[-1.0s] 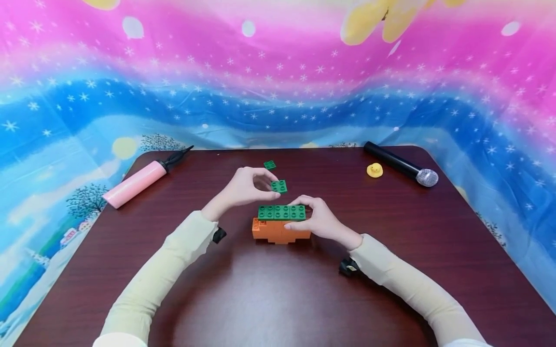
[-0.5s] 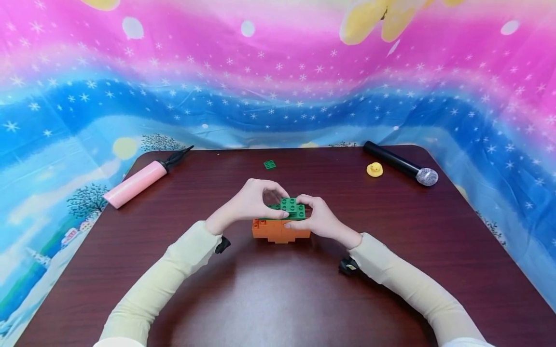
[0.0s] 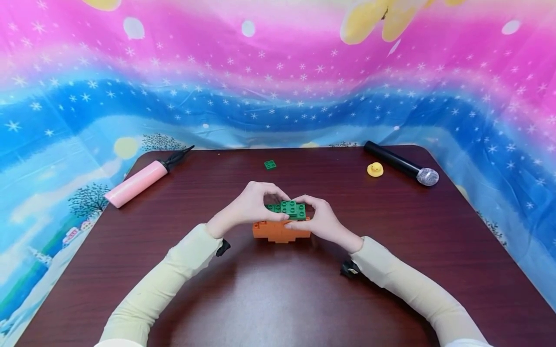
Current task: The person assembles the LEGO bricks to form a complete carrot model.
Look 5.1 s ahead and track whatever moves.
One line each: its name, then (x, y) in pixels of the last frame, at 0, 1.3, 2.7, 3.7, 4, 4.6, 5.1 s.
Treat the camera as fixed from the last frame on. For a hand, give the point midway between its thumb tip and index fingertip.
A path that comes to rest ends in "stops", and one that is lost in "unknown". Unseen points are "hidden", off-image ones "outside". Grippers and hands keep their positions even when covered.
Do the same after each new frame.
left hand: (285, 210) (285, 210) (283, 212) (273, 214) (272, 215) stops
right hand: (284, 215) (286, 214) (287, 213) (286, 213) (286, 213) (289, 197) (275, 166)

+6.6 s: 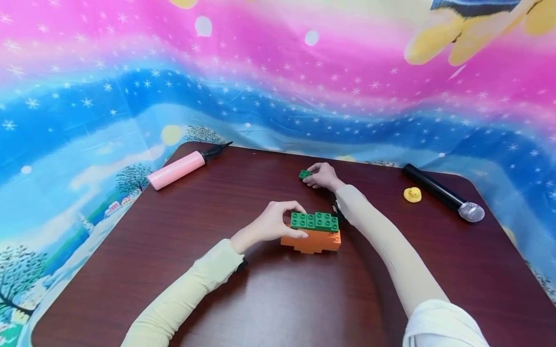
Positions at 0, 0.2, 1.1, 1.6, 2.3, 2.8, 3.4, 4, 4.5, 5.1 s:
orange and green LEGO carrot model: (312, 235) (312, 236) (313, 237) (313, 237) (314, 237) (314, 237) (315, 234) (324, 223) (329, 196) (326, 206)
small green square LEGO brick: (323, 219) (323, 219) (324, 216) (322, 217) (324, 217) (325, 218) (325, 218) (334, 203) (339, 173) (334, 186)
small green square LEGO brick: (305, 174) (305, 169) (313, 213) (312, 216) (313, 217) (313, 217) (313, 217) (323, 201) (332, 173) (327, 185)
left hand: (303, 225) (303, 225) (304, 225) (304, 225) (305, 225) (306, 225) (287, 231) (295, 220) (305, 190) (301, 205)
right hand: (301, 175) (301, 171) (306, 213) (305, 219) (304, 221) (313, 219) (336, 239) (343, 226) (348, 198) (341, 207)

